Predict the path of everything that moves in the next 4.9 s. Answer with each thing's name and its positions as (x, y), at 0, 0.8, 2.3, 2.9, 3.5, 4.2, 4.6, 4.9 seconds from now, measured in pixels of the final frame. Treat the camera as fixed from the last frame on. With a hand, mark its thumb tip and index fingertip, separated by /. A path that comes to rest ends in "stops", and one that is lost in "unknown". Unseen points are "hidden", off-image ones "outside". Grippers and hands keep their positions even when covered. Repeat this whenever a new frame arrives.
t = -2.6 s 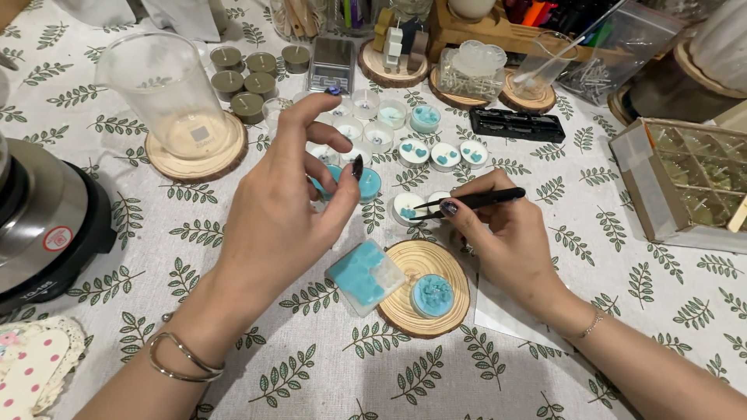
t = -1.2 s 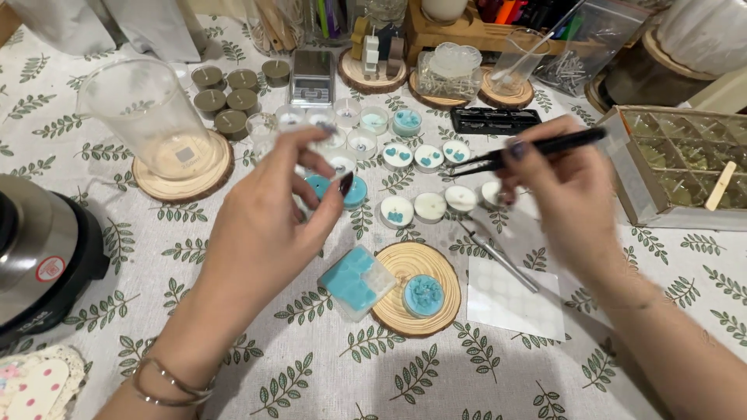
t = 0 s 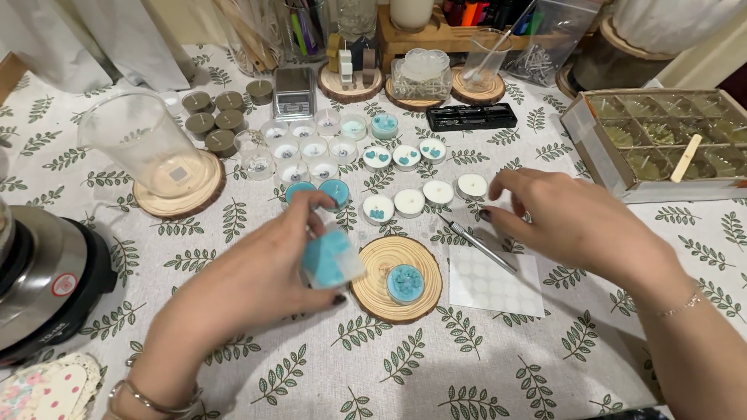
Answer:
square silicone mold with turquoise wax: (333, 259) (399, 242) (419, 259) (406, 260) (398, 265) (397, 263) (398, 262) (398, 257)
left hand: (338, 301)/(324, 206) (403, 286)/(375, 185) (393, 271)/(396, 260) (385, 249)/(397, 247) (378, 244)/(394, 250) (374, 238)/(389, 250) stops
right hand: (490, 216)/(500, 201) (444, 237)/(416, 231) (444, 231)/(423, 241) (431, 243)/(412, 236) (425, 242)/(406, 237) (423, 236)/(404, 234) (420, 239)/(400, 229) (425, 238)/(403, 227)

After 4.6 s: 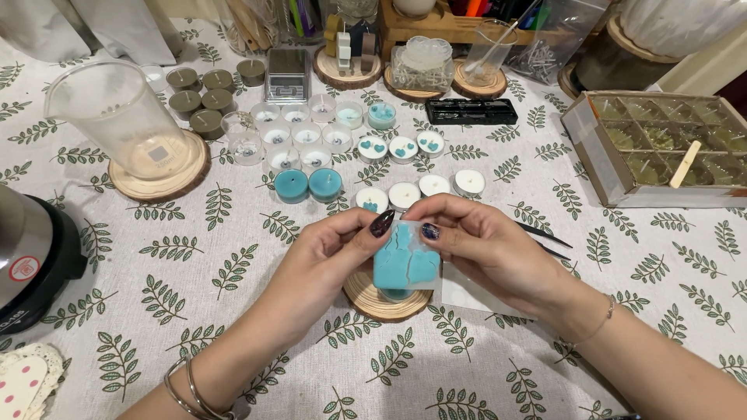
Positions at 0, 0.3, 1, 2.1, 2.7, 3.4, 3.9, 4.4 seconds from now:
square silicone mold with turquoise wax: (407, 255) (408, 251) (387, 230) (405, 255) stops
silver craft knife: hidden hidden (466, 233) (496, 192) (507, 202) (500, 209) stops
left hand: (381, 229)/(395, 243) (383, 228)/(398, 241) (356, 208)/(365, 229) (386, 232)/(402, 242) (386, 230)/(401, 245) (391, 234)/(400, 246) (387, 232)/(398, 245) (380, 229)/(393, 244)
right hand: (430, 233)/(408, 221) (435, 232)/(412, 219) (467, 238)/(473, 229) (487, 205)/(465, 199) (496, 220)/(469, 213) (480, 221)/(455, 217) (485, 226)/(456, 219) (488, 226)/(462, 220)

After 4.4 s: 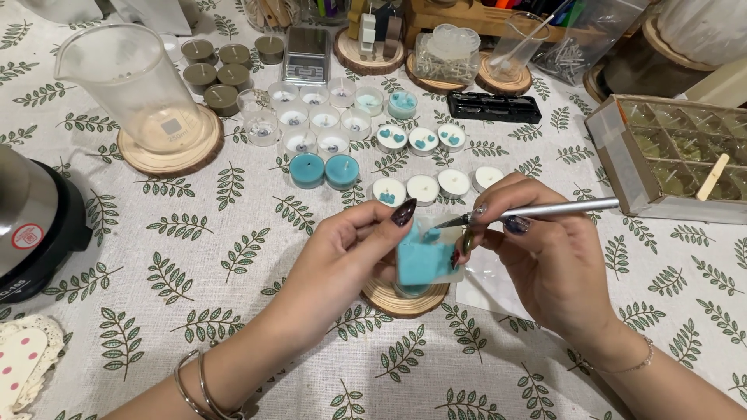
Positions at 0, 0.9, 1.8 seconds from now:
square silicone mold with turquoise wax: (428, 250) (425, 216) (432, 209)
silver craft knife: (525, 213) (515, 222) (503, 203)
left hand: (402, 224)/(414, 240) (382, 205)/(403, 212) (398, 231)/(402, 222)
right hand: (515, 229)/(489, 221) (459, 246)/(481, 205) (459, 225)/(472, 182)

